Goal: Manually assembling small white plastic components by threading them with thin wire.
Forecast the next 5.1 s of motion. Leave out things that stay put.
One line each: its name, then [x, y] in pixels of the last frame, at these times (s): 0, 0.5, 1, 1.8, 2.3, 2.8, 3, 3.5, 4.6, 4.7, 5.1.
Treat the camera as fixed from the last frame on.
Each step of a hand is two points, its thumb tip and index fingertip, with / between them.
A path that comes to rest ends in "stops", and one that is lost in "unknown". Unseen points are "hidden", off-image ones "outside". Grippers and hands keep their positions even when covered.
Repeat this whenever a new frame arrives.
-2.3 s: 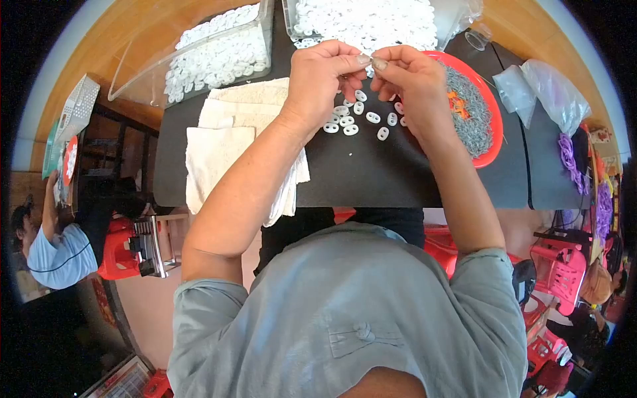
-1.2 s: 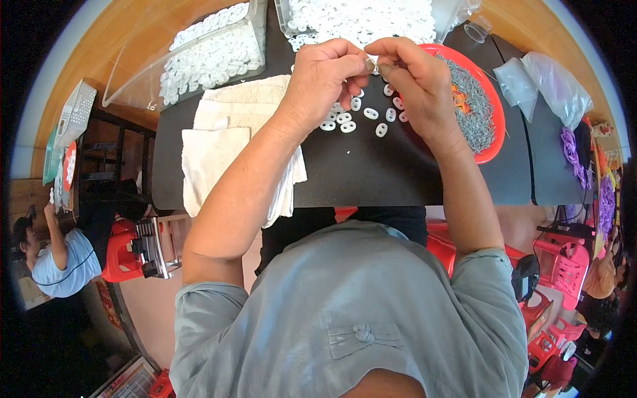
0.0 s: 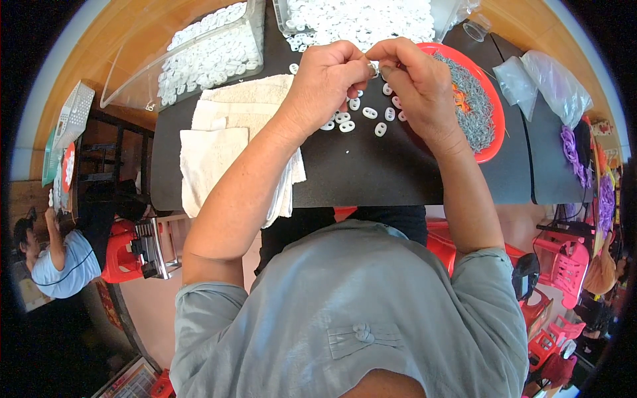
white oval two-hole plastic piece: [374, 68] [366, 66] [362, 63] [361, 70] [362, 65] hidden hidden hidden [328, 81] hidden hidden
white oval two-hole plastic piece: [369, 112] [369, 112] [369, 112] [369, 112] [369, 112] [369, 112] [369, 112] [367, 109] [349, 64] [347, 59] [378, 45]
left hand: [369, 66]/[369, 76] [364, 66]/[361, 76] [359, 58]/[359, 65] [362, 65]/[354, 77] [361, 57]/[358, 67] [358, 56]/[355, 69] [357, 57]/[354, 71] [342, 43]/[344, 52] [326, 34]/[337, 39] [327, 35]/[338, 41] [353, 47]/[356, 54]
right hand: [386, 63]/[376, 52] [379, 61]/[367, 50] [383, 62]/[378, 54] [375, 65]/[373, 61] [374, 58]/[372, 53] [372, 58]/[374, 57] [360, 62]/[370, 63] [380, 109]/[376, 103] [330, 83]/[329, 78] [352, 61]/[350, 56] [387, 44]/[380, 39]

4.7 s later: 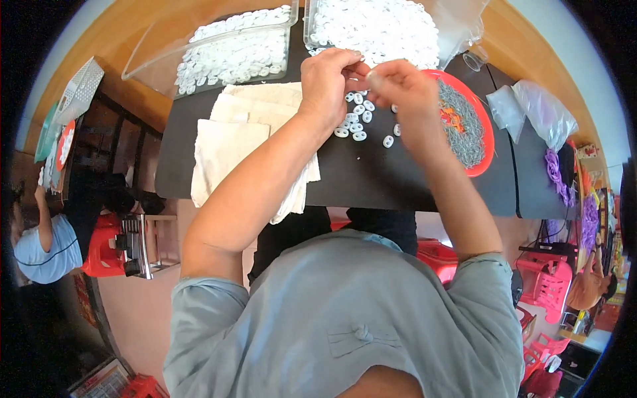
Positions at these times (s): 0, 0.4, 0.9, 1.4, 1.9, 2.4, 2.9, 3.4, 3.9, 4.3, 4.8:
white oval two-hole plastic piece: hidden hidden hidden hidden [388, 75] [387, 81] [387, 79] [391, 86] [392, 90] [388, 88] [384, 87]
white oval two-hole plastic piece: [371, 76] [397, 67] [395, 69] [392, 71] [396, 69] [400, 78] [397, 76] [397, 81] [399, 82] [395, 84] [392, 84]
left hand: [353, 53]/[361, 59] [375, 67]/[375, 73] [377, 69]/[374, 79] [377, 72]/[372, 82] [384, 68]/[384, 71] [395, 90]/[400, 73] [391, 83]/[391, 69] [394, 93]/[394, 76] [401, 99]/[392, 80] [400, 99]/[386, 82] [394, 99]/[387, 80]
right hand: [372, 79]/[370, 75] [403, 67]/[395, 63] [398, 69]/[393, 63] [396, 71]/[391, 64] [401, 67]/[393, 71] [404, 75]/[396, 86] [401, 73]/[393, 79] [399, 77]/[394, 90] [401, 78]/[398, 95] [399, 79]/[392, 93] [399, 80]/[389, 94]

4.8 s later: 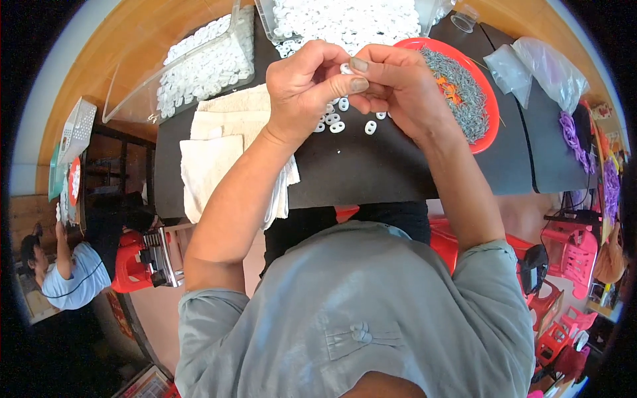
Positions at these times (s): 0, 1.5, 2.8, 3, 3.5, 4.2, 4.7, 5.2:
white oval two-hole plastic piece: [346, 72] hidden hidden hidden [354, 55] [350, 69] [351, 63] [348, 68]
white oval two-hole plastic piece: [346, 68] [349, 60] [351, 59] [350, 58] [356, 51] [352, 64] [353, 59] [349, 66]
left hand: [361, 81]/[349, 63] [338, 61]/[339, 71] [339, 62]/[341, 74] [339, 62]/[341, 72] [356, 57]/[353, 61] [363, 75]/[354, 58] stops
right hand: [359, 59]/[353, 78] [356, 57]/[353, 66] [358, 54]/[356, 66] [358, 54]/[356, 66] [366, 50]/[362, 62] [362, 56]/[358, 74] [361, 51]/[354, 69] [361, 60]/[355, 78]

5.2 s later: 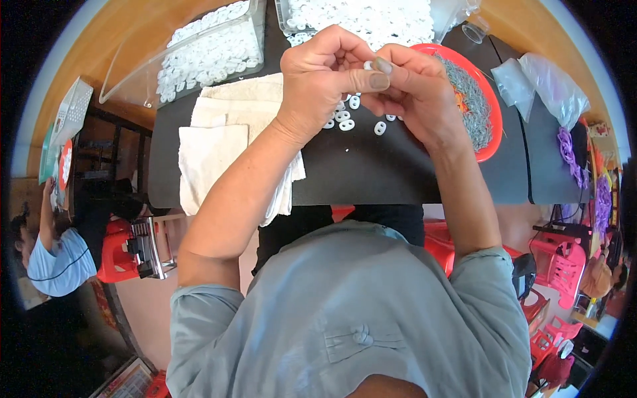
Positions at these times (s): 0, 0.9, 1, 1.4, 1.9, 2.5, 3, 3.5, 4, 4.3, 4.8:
white oval two-hole plastic piece: hidden hidden hidden [349, 76] [378, 91] [380, 106] [407, 101] [416, 93] hidden hidden hidden
short thin grey wire: hidden hidden hidden hidden [439, 98] [434, 92] [436, 87] [422, 80] [424, 78] [413, 79] [417, 80]
left hand: [386, 75]/[373, 57] [333, 83]/[330, 75] [335, 84]/[332, 78] [341, 74]/[336, 68] [376, 95]/[380, 90] [377, 102]/[386, 98] [403, 92]/[407, 92] [411, 73]/[415, 86] [406, 78]/[404, 86] [409, 76]/[408, 82] [416, 79]/[413, 86]
right hand: [382, 60]/[374, 77] [422, 59]/[424, 54] [442, 87]/[443, 83] [435, 93]/[436, 89] [443, 102]/[445, 97] [441, 94]/[438, 89] [444, 87]/[441, 72] [431, 79]/[428, 58] [427, 78]/[424, 63] [421, 80]/[418, 77] [426, 82]/[425, 77]

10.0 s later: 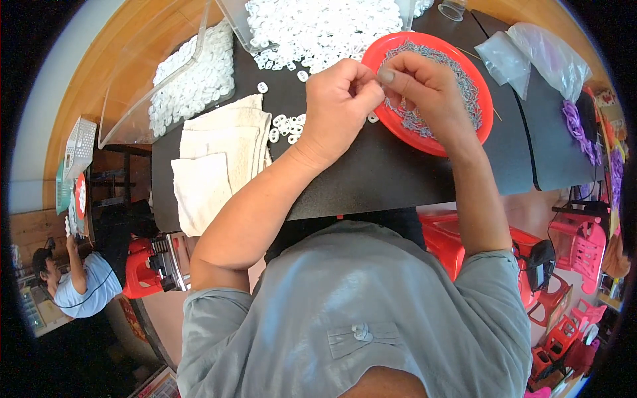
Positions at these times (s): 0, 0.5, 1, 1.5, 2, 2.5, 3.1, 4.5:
white oval two-hole plastic piece: hidden hidden [425, 112] [397, 87] [357, 58] [353, 62] [349, 66] [343, 70]
short thin grey wire: [379, 80] [377, 81] [372, 73] [367, 63] [360, 54] [346, 57] [350, 61] [343, 64]
left hand: [376, 81]/[375, 86] [370, 79]/[375, 85] [415, 112]/[415, 103] [415, 82]/[407, 84] [347, 55]/[358, 55] [336, 58]/[353, 67] [339, 60]/[345, 66] [337, 62]/[339, 71]
right hand: [388, 74]/[385, 78] [387, 82]/[386, 76] [441, 38]/[439, 39] [433, 50]/[431, 49] [376, 58]/[371, 53] [350, 51]/[348, 48] [360, 57]/[360, 59] [359, 68]/[352, 60]

